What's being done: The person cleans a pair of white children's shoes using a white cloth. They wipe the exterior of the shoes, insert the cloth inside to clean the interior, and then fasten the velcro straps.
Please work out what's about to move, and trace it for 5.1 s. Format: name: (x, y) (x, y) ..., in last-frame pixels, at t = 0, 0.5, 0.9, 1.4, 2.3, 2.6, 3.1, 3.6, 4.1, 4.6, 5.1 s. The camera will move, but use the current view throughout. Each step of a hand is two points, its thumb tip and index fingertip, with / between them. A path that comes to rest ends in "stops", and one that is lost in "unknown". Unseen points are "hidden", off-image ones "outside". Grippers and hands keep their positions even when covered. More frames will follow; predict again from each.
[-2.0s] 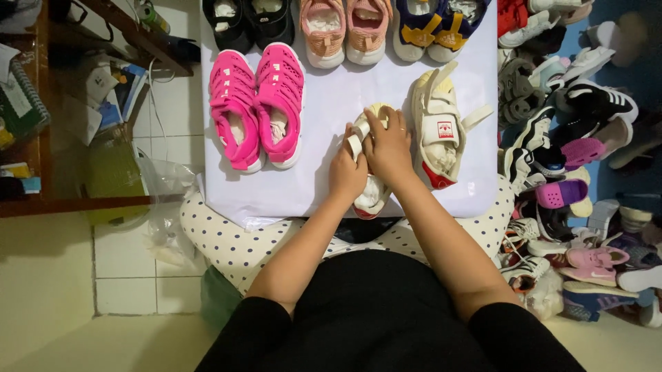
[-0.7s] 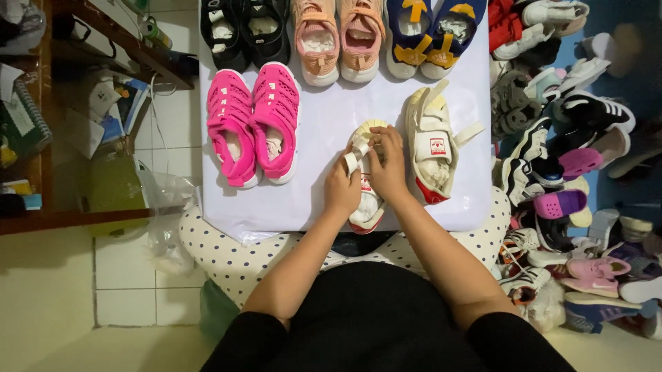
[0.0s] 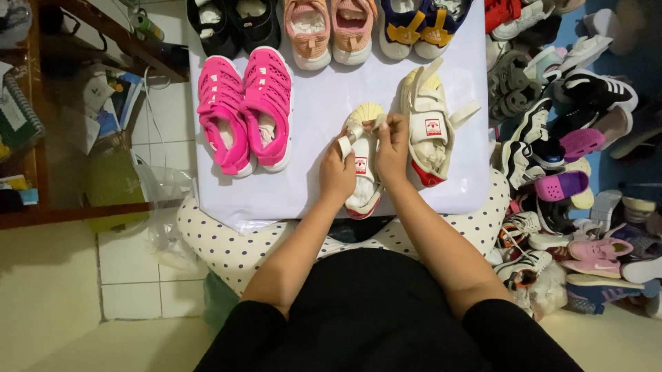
white children's shoe with velcro straps: (363, 160) (361, 160) (361, 161) (362, 161) (358, 157) (362, 141) (350, 137) (358, 138) (365, 139) stops
left hand: (351, 150)/(345, 130) (348, 151)/(339, 126) (352, 152)/(339, 114) (380, 126)/(394, 101) (346, 103)/(356, 121) (349, 107)/(359, 126) (351, 133)/(352, 137) (365, 142)/(366, 141) (377, 142)/(376, 141) (373, 140)/(370, 142) (374, 142)/(371, 144)
right hand: (384, 122)/(382, 123) (399, 121)/(400, 114) (396, 132)/(388, 118) (385, 127)/(386, 121) (370, 140)/(373, 129) (367, 132)/(390, 106) (361, 132)/(366, 115) (374, 139)/(379, 136) (380, 140)/(384, 144) stops

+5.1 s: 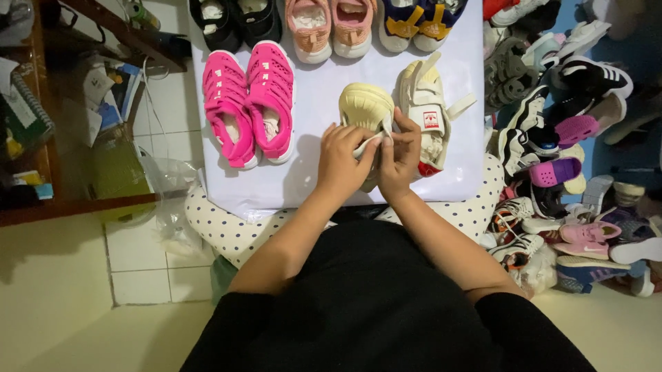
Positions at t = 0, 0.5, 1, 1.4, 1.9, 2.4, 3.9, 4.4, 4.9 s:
left hand: (378, 139)/(375, 141) (367, 139)/(368, 137) (366, 144)/(364, 142) (364, 144)/(363, 142) (362, 144)/(361, 143) (363, 144)/(363, 142) (386, 160)/(392, 137) (389, 160)/(392, 139) (385, 157)/(388, 131)
right hand: (386, 136)/(390, 141) (375, 137)/(379, 135) (372, 143)/(376, 139) (374, 144)/(378, 140) (374, 145)/(378, 142) (372, 144)/(378, 139) (390, 144)/(390, 145) (404, 141)/(406, 146) (413, 142)/(415, 148)

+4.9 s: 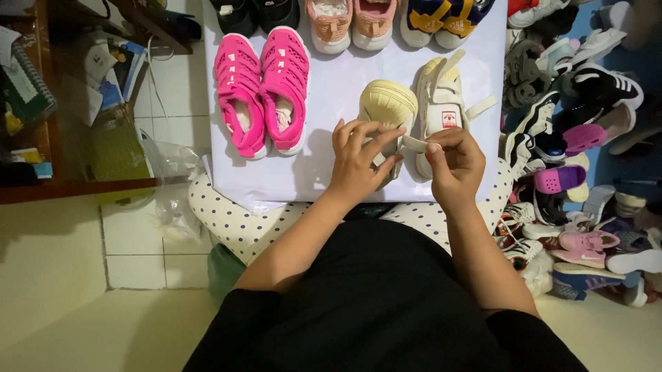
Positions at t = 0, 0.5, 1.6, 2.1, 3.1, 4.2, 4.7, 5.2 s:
white children's shoe with velcro straps: (388, 129) (383, 126) (388, 125) (394, 119) (383, 118) (375, 121) stops
left hand: (398, 156)/(405, 130) (394, 150)/(383, 127) (370, 128)/(357, 126) (358, 135)/(348, 146) (366, 141)/(375, 143) (376, 150)/(382, 144) (380, 152)/(384, 145) (381, 155)/(382, 147)
right hand: (430, 143)/(432, 149) (438, 126)/(439, 125) (389, 137)/(423, 99) (404, 125)/(437, 94) (399, 135)/(404, 139) (392, 143)/(395, 140) (391, 147)/(396, 144) (389, 150)/(396, 147)

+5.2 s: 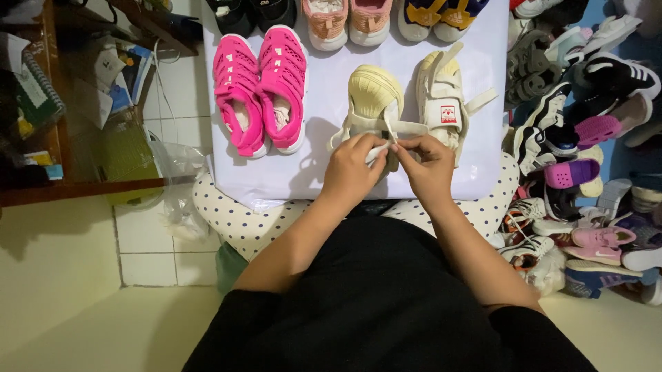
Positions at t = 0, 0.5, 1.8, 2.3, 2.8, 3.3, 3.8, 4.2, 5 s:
white children's shoe with velcro straps: (373, 122) (377, 127) (368, 138) (368, 133) (369, 133) (373, 133) (386, 119) (381, 126) (388, 121)
left hand: (383, 153)/(383, 145) (392, 159)/(392, 154) (353, 122)/(339, 90) (354, 120)/(336, 90) (355, 121)/(333, 93) (351, 120)/(337, 85) (356, 124)/(357, 126) (353, 126)/(348, 132) (312, 119)/(313, 126)
right hand: (391, 149)/(398, 145) (396, 150)/(402, 148) (418, 139)/(417, 138) (439, 126)/(439, 128) (439, 128)/(436, 140) (396, 148)/(395, 132) (403, 142)/(417, 119) (389, 146)/(418, 111) (402, 135)/(422, 117)

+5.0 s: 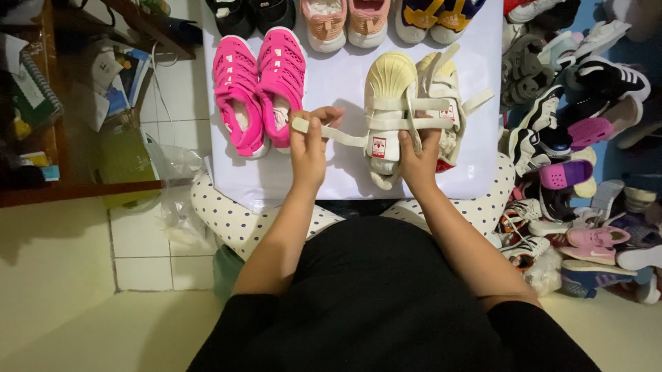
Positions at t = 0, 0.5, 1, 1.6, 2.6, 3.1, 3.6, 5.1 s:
white children's shoe with velcro straps: (388, 119) (375, 127) (373, 127) (364, 133) (364, 131) (363, 131) (364, 130) (359, 131)
left hand: (312, 117)/(313, 124) (332, 129)/(352, 108) (366, 132)/(362, 118) (380, 147)/(380, 141) (380, 148)/(377, 140) (379, 145)/(377, 135) (382, 144)/(378, 135) (379, 143)/(375, 123)
right hand: (402, 133)/(421, 116) (404, 133)/(406, 134) (402, 131)/(402, 133) (393, 143)/(391, 143) (390, 143)/(389, 136) stops

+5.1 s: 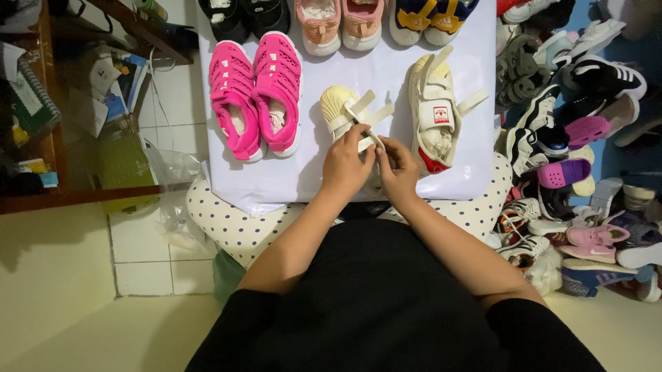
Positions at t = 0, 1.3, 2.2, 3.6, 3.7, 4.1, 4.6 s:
white children's shoe with velcro straps: (352, 135) (352, 134) (346, 140) (373, 130) (372, 130) (365, 130) (362, 119)
left hand: (372, 147)/(367, 127) (368, 149)/(369, 119) (366, 139)/(362, 142) (359, 128)/(337, 104) (360, 130)/(334, 116) (374, 138)/(336, 122) (365, 146)/(331, 103)
right hand: (380, 149)/(381, 139) (380, 152)/(377, 142) (370, 153)/(364, 147) (399, 136)/(396, 131) (399, 136)/(399, 131) (396, 142)/(397, 135) (443, 113)/(438, 86)

